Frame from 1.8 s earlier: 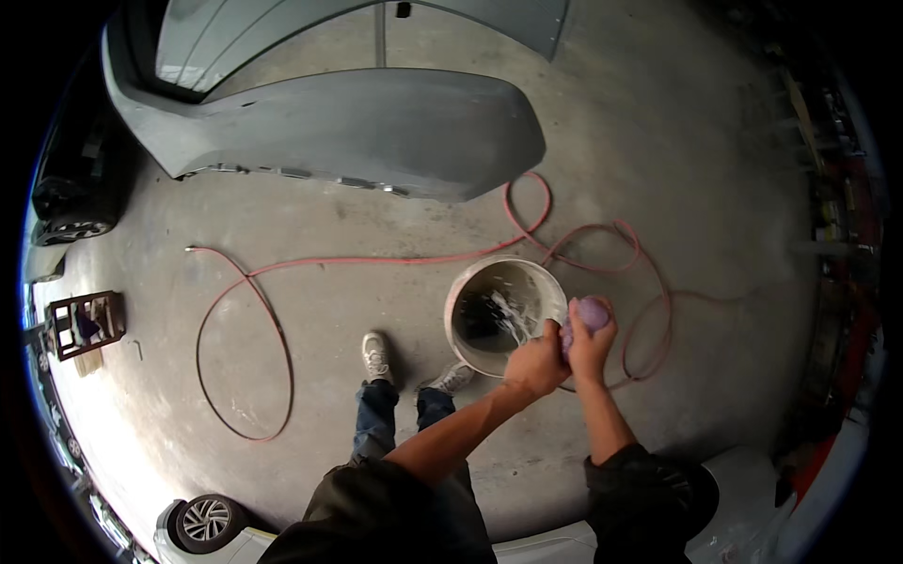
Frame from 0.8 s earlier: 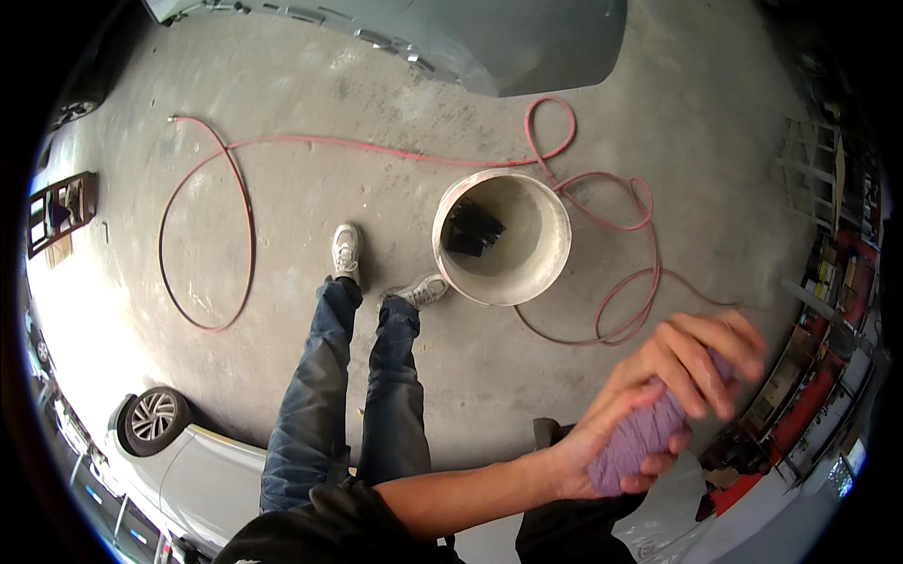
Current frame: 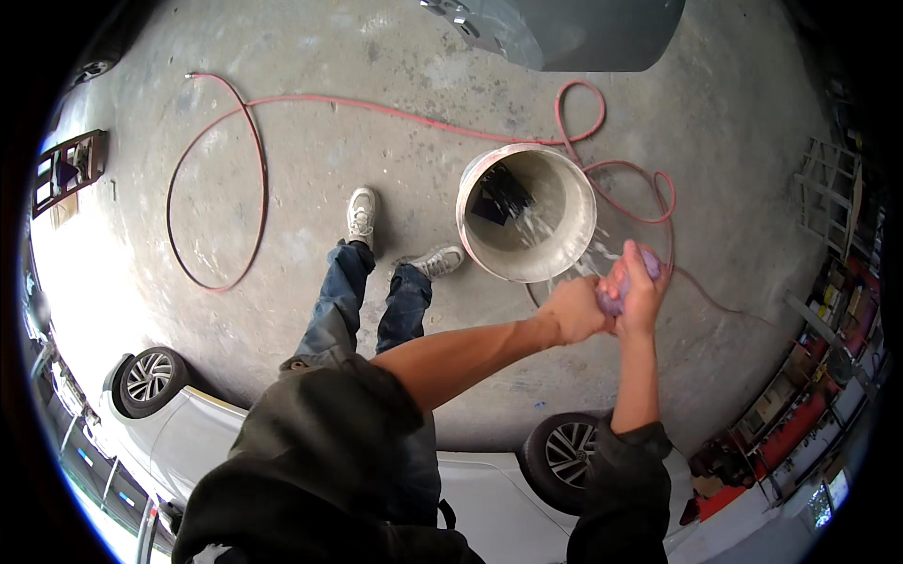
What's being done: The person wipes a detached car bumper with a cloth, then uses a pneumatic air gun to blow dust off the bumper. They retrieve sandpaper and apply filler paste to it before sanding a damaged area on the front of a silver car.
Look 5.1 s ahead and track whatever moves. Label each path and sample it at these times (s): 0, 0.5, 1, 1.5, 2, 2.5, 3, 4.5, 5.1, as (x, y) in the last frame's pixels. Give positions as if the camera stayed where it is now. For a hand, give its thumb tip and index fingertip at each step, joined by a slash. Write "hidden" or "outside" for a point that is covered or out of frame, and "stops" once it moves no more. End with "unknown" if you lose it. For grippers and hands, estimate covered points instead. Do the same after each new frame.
purple cloth: (625, 282) (599, 255) (452, 242) (97, 241) hidden hidden hidden hidden hidden
left hand: (612, 321)/(599, 298) (571, 286)/(560, 262) (399, 217)/(412, 218) (112, 231)/(136, 193) unknown
right hand: (631, 243)/(630, 266) (603, 230)/(594, 248) (479, 217)/(485, 206) (57, 307)/(70, 216) unknown

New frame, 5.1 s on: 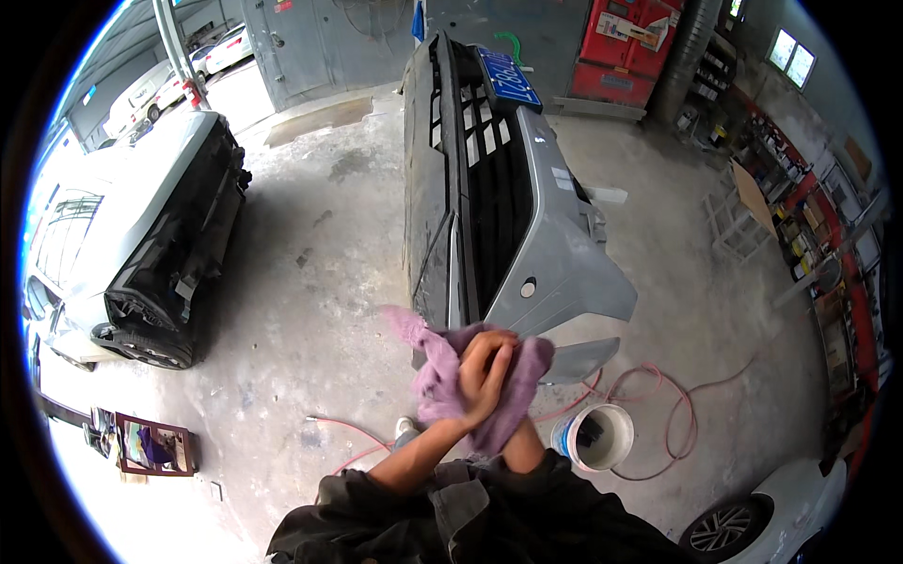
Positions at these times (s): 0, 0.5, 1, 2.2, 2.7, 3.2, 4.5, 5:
purple cloth: (477, 384) (466, 407) (483, 345) (537, 277) (584, 277) (537, 275) (559, 355) (582, 355)
left hand: (499, 342)/(504, 342) (511, 360)/(521, 361) (479, 352)/(491, 326) (459, 257)/(464, 216) (448, 258)/(460, 221) (446, 257)/(455, 220) (442, 245)/(446, 208) (440, 242)/(443, 202)
right hand: (472, 375)/(472, 347) (508, 250)/(483, 259) (521, 331)/(511, 307) (538, 260)/(539, 251) (579, 257)/(578, 249) (540, 257)/(547, 250) (571, 350)/(575, 347) (574, 360)/(576, 362)

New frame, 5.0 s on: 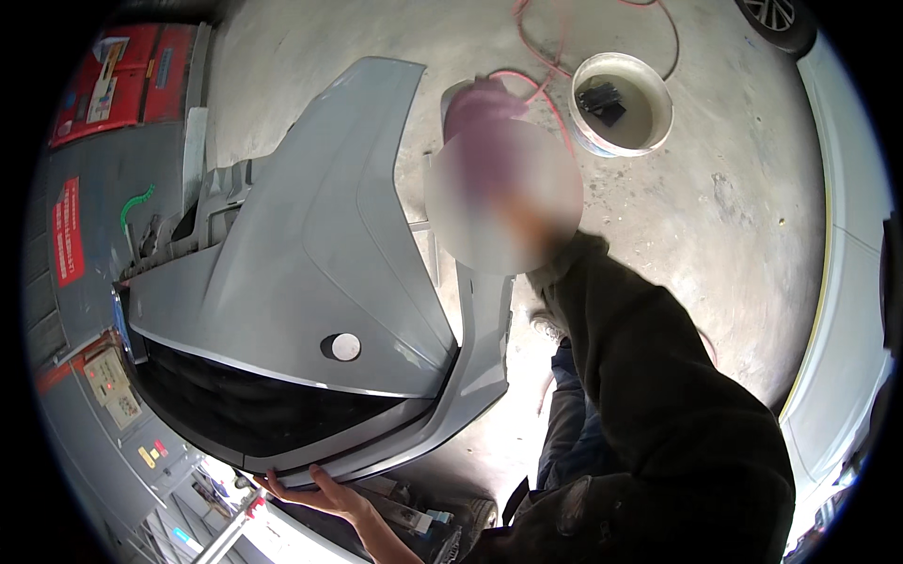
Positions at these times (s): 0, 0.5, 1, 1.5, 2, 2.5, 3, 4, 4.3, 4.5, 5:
purple cloth: (484, 141) (496, 381) (525, 192) (524, 129) (504, 72) (461, 209) (406, 255) (405, 78) (375, 1) (260, 237) (256, 292)
left hand: (309, 468)/(264, 469) (302, 456)/(259, 457) (304, 469)/(263, 469) (321, 493)/(270, 508) (317, 482)/(278, 487) (316, 464)/(275, 468) (324, 464)/(282, 465) (336, 462)/(294, 462) stops
right hand: (490, 160)/(495, 150) (467, 361)/(450, 354) (522, 193)/(505, 187) (522, 98)/(508, 95) (512, 63)/(497, 58) (452, 187)/(430, 185) (368, 277)/(358, 262) (369, 72)/(369, 67) (340, 4)/(332, 4) (231, 202)/(219, 218) (262, 334)/(238, 316)

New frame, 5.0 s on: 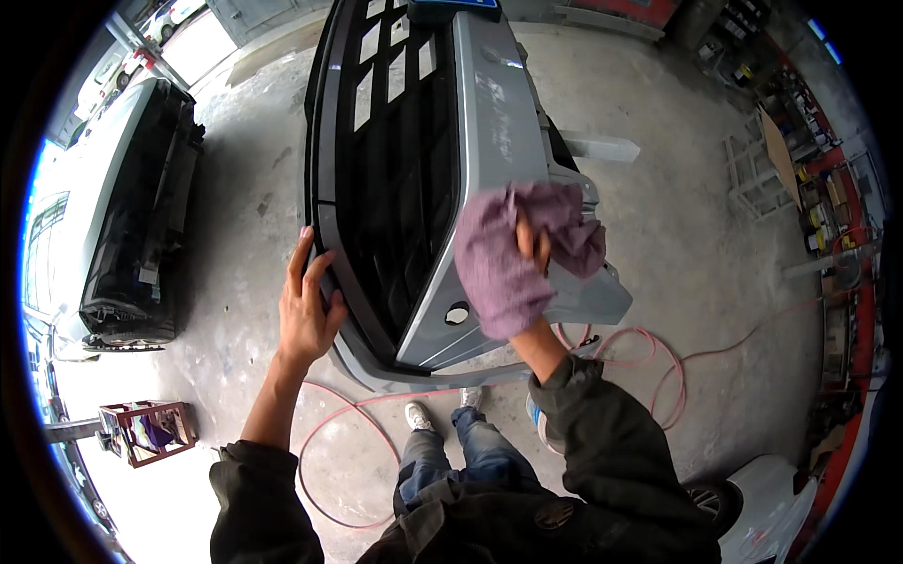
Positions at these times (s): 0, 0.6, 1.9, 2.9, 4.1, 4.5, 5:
purple cloth: (519, 254) (493, 267) (548, 305) (545, 358) (631, 423) (609, 461) (590, 446)
left hand: (329, 294)/(327, 252) (327, 294)/(326, 252) (326, 294)/(323, 251) (338, 379)/(315, 348) (389, 542)/(374, 535) (416, 538)/(406, 531) (449, 560)/(441, 555)
right hand: (479, 248)/(486, 210) (439, 301)/(436, 268) (510, 312)/(511, 293) (515, 354)/(524, 346) (610, 417)/(623, 400) (604, 459)/(619, 443) (584, 450)/(600, 440)

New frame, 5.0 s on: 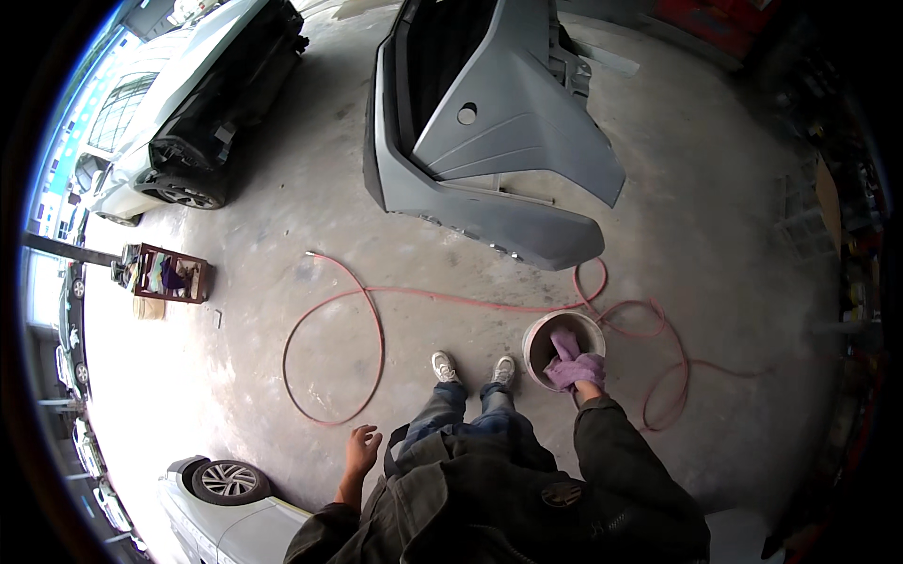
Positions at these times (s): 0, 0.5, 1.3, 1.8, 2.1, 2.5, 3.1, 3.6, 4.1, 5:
purple cloth: (571, 364) (560, 328) stops
red air hose: (365, 289) (365, 289) (365, 289) (380, 277) (328, 300) (244, 330) (149, 352) (139, 366) (135, 324) (100, 299)
black air gun with red nozzle: hidden hidden hidden hidden hidden hidden hidden (131, 257) (131, 257) (105, 263)
left hand: (379, 434)/(374, 427) (389, 458)/(385, 452) (427, 470)/(450, 460) (442, 439)/(461, 430) (426, 438)/(444, 428) (286, 403)/(301, 407) (139, 366)/(145, 352) (119, 379)/(121, 373) (137, 359)/(142, 359) (108, 303)/(113, 298)
right hand: (564, 364)/(583, 366) (540, 357)/(542, 359) (404, 308)/(417, 306) (386, 267)/(395, 267) (333, 288)/(338, 287) (270, 330)/(277, 327) (181, 357)/(184, 350) (161, 313)/(161, 312) (140, 272)/(138, 268) (86, 231)/(88, 241)

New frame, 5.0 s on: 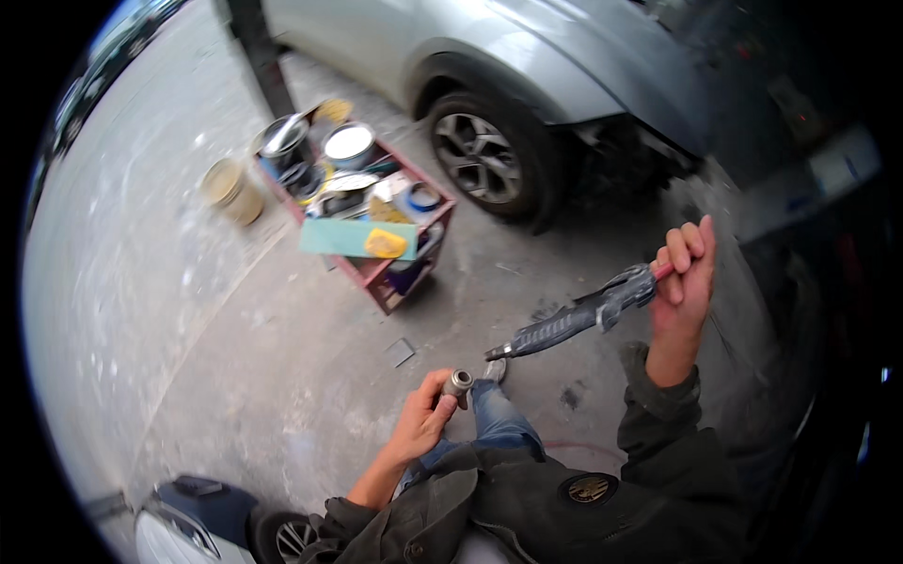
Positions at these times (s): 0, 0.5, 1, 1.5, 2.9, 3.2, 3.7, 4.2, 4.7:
red air hose: (459, 388) (594, 488) (684, 532) (707, 541) (712, 539) (722, 540) (734, 529) (741, 496) (720, 490)
black air gun with red nozzle: (586, 313) (678, 495) (678, 561) outside (723, 555) (728, 560) (734, 556) (747, 515) (730, 489)
left hand: (455, 398)/(462, 378) (608, 500)/(616, 484) (680, 550)/(683, 544) outside (729, 545)/(724, 540) (742, 549)/(736, 545) (749, 542)/(745, 539) (740, 520)/(739, 513) (718, 513)/(724, 499)
right hand: (713, 220)/(698, 256) (756, 476)/(742, 484) outside outside outside outside outside/(733, 561) (758, 517)/(761, 514) (737, 479)/(730, 482)

